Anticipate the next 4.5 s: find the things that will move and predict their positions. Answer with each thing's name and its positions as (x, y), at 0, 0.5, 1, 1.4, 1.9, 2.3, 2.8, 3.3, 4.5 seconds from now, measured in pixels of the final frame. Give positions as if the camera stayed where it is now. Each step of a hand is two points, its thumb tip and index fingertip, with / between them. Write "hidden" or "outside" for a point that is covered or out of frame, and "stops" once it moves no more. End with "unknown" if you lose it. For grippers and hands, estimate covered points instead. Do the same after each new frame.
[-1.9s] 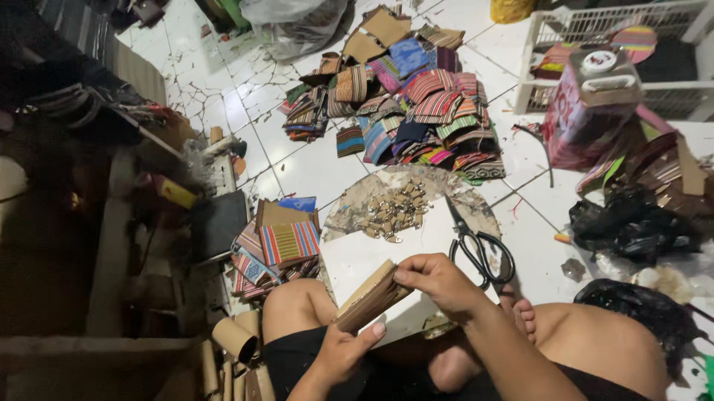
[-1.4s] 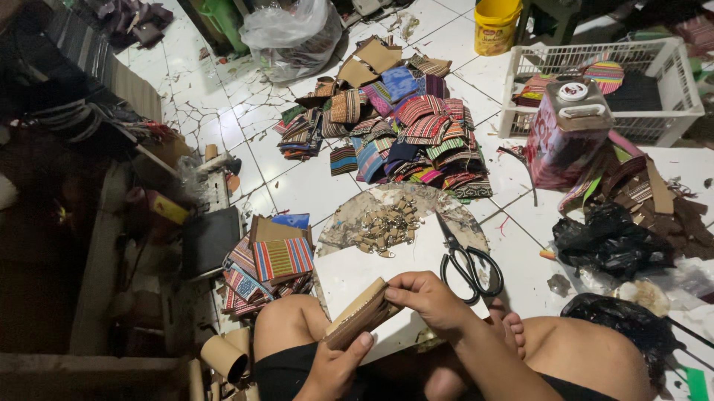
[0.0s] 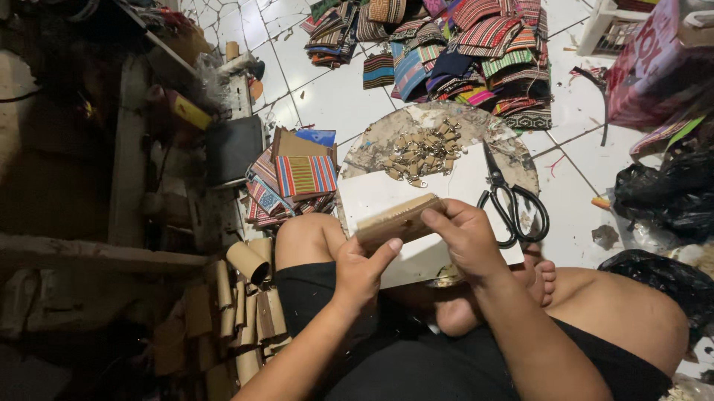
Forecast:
tan pouch with brown zipper: (398, 223) (389, 229) (385, 230) (390, 233) (396, 230) (391, 233) (367, 276) (366, 289) (133, 396)
left hand: (400, 240)/(387, 227) (408, 239)/(396, 226) (403, 236)/(391, 223) (396, 233)/(386, 224) (385, 245)/(388, 232) (373, 252)/(371, 264) (366, 299)/(352, 247) (359, 305)/(367, 284) outside/(138, 393)
right hand: (422, 208)/(420, 214) (409, 220)/(407, 231) (410, 225)/(406, 230) (418, 222)/(413, 227) (421, 217)/(419, 217) (417, 219)/(415, 219) (390, 270)/(392, 275) (387, 271)/(385, 273) (415, 227)/(422, 233)

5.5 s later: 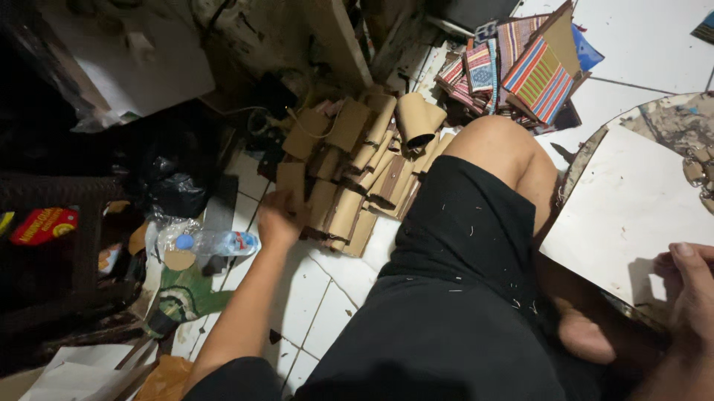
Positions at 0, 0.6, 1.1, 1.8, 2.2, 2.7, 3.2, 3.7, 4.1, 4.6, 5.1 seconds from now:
left hand: (300, 201)/(292, 202) (314, 209)/(302, 186) (364, 189)/(354, 155) (528, 174)/(530, 138) (583, 146)/(552, 148) (582, 144)/(550, 142) (581, 135)/(575, 131) (570, 129)/(577, 126) (568, 121)/(570, 126) (557, 83)/(550, 68) (531, 66)/(525, 67)
right hand: (678, 247)/(682, 252) (664, 245)/(661, 247) (656, 234)/(651, 233) (667, 241)/(655, 250) stops

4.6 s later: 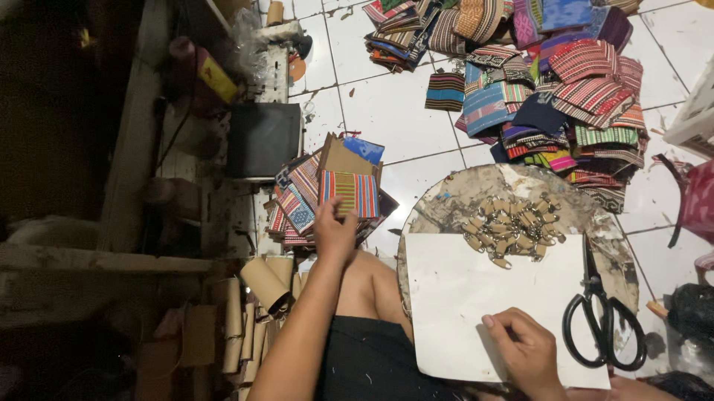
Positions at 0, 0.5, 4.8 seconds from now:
left hand: (350, 212)/(340, 198) (327, 200)/(324, 200) unknown

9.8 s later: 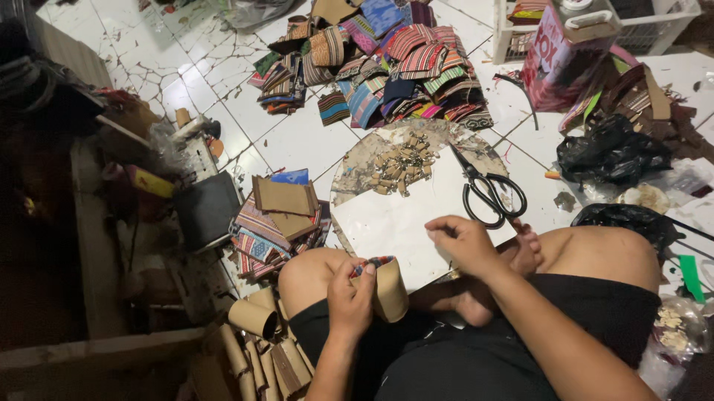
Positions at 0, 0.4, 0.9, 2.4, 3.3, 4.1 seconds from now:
multicolored striped pouch piece with tan lining: (386, 287) (380, 283) (378, 275) (374, 300) (399, 206) (400, 214)
metal zipper slider with tan pull: (444, 229) (442, 230) hidden hidden (423, 174) (399, 182)
left hand: (369, 266)/(370, 266) (360, 262)/(362, 260) (359, 252)/(362, 254) (352, 273)/(356, 273) (389, 186)/(388, 189) (390, 189)/(392, 188)
right hand: (431, 233)/(427, 228) (429, 233)/(425, 231) (426, 238)/(424, 232) (409, 205)/(410, 202) (423, 178)/(424, 169) (402, 185)/(398, 177)

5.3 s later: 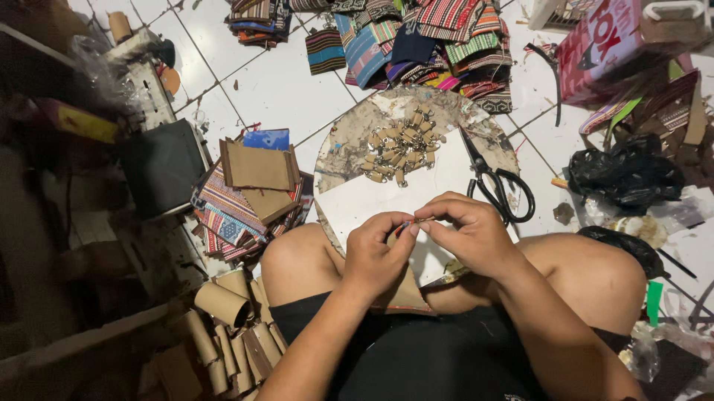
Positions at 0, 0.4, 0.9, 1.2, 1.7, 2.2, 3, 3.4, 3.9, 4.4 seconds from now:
multicolored striped pouch piece with tan lining: (402, 278) (405, 289) (392, 285) (384, 281) (404, 262) (417, 271) (421, 246) (418, 266) (422, 275) (423, 282)
metal zipper slider with tan pull: (418, 221) (416, 223) (399, 218) (375, 209) (393, 257) (417, 261) (417, 235) (420, 242) (420, 247) (424, 255)
left hand: (413, 225)/(412, 220) (411, 223)/(412, 219) (390, 217)/(394, 213) (365, 209)/(367, 202) (378, 249)/(385, 243) (411, 257)/(420, 252) (405, 234)/(409, 232) (412, 238)/(413, 235) (412, 238)/(416, 236) (417, 245)/(422, 246)
right hand: (422, 225)/(418, 215) (422, 227)/(419, 217) (421, 237)/(420, 215) (408, 326)/(389, 268) (441, 247)/(425, 239) (437, 235)/(428, 226) (437, 227)/(423, 215) (431, 239)/(426, 226) (436, 253)/(434, 219) (434, 263)/(431, 231)

